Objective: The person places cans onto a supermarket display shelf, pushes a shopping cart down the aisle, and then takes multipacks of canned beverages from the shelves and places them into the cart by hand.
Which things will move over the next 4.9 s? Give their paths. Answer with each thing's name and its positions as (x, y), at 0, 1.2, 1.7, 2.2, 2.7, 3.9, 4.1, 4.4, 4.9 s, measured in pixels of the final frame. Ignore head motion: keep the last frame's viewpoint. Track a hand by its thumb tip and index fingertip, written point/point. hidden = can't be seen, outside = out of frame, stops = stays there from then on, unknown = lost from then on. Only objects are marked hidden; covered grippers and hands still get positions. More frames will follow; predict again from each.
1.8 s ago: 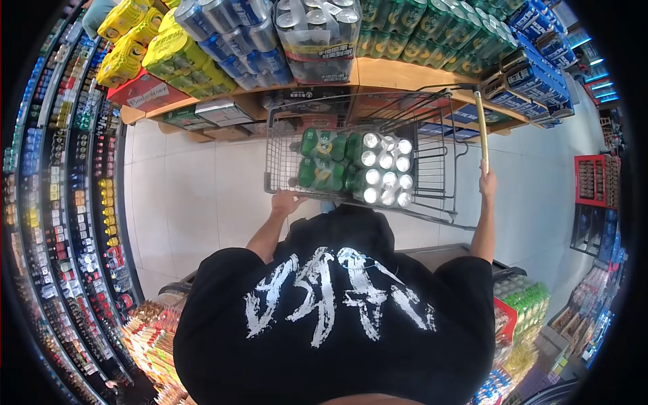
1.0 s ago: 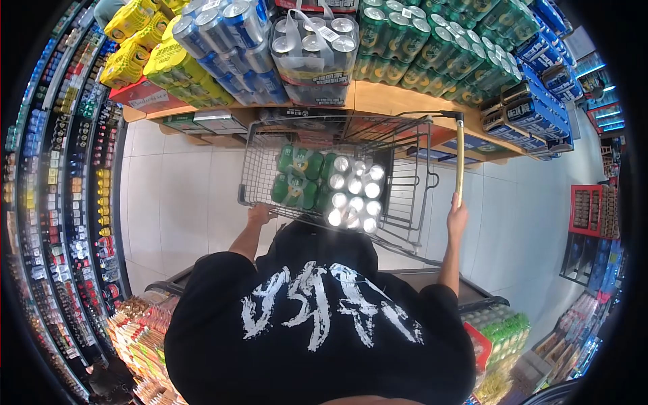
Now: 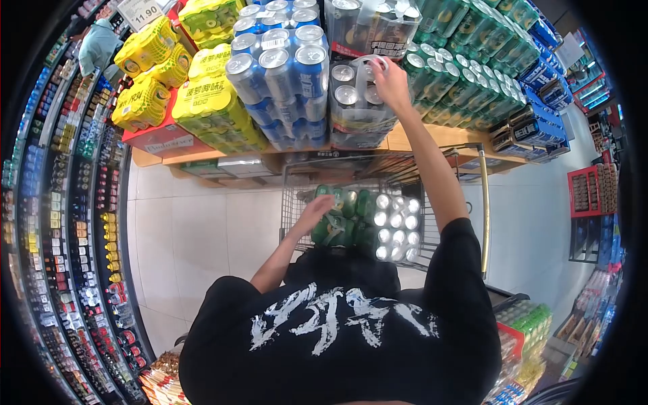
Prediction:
black six-pack of cans in clear carry bag: (362, 95) (400, 200) (423, 228) (430, 226) (414, 210) (398, 212) (381, 214) (347, 228) (342, 237)
left hand: (330, 205)/(333, 197) (374, 169)/(385, 147) (414, 230)/(405, 172) (419, 223)/(408, 172) (366, 198)/(379, 200) (355, 204)/(389, 213) (317, 204)/(347, 200) (315, 209)/(334, 212) (325, 222)/(321, 222)
right hand: (371, 64)/(374, 62) (508, 213)/(487, 212) (467, 198)/(449, 193) (477, 202)/(452, 183) (492, 197)/(472, 195) (474, 179)/(465, 214) (407, 192)/(407, 218) (342, 215)/(348, 222) (331, 230)/(330, 229)

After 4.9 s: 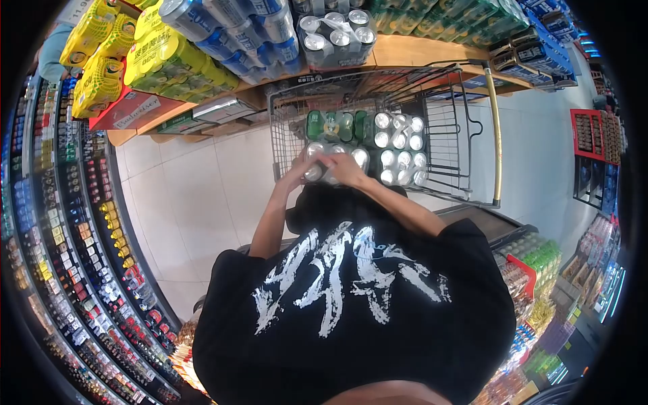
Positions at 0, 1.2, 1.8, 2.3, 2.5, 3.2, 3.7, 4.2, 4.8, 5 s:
black six-pack of cans in clear carry bag: (335, 166) (347, 160) stops
black six-pack of cans in clear carry bag: (336, 37) (336, 37) (334, 32) (334, 37) (334, 37) (340, 42) (388, 115) (411, 136) (411, 146) (404, 160)
left hand: (314, 152)/(311, 152) (338, 152)/(315, 146) (315, 112)/(317, 110) (316, 91)/(321, 90) (319, 92)/(325, 92) (310, 79)/(327, 81) (358, 89)/(382, 88) (341, 79)/(388, 84) (347, 89)/(362, 77) (368, 115)/(396, 118)
right hand: (321, 160)/(321, 159) (343, 52)/(342, 33) (333, 2)/outside (331, 24)/(330, 9) (332, 20)/(335, 13) (339, 18)/(340, 28) (442, 100)/(439, 118) (522, 153)/(502, 169) (511, 159)/(489, 169) (540, 152)/(513, 166)

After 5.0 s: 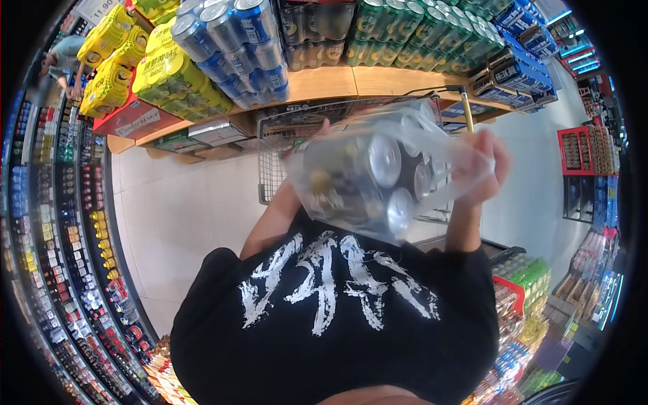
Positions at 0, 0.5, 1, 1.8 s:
black six-pack of cans in clear carry bag: (370, 170) (387, 153) (381, 137) (308, 112)
left hand: (336, 130)/(362, 133) (368, 141)/(389, 136) (310, 122)/(338, 129) (273, 117)/(289, 119)
right hand: (485, 136)/(465, 158) (466, 92)/(461, 90) (458, 97)/(460, 102) (318, 78)/(322, 99)

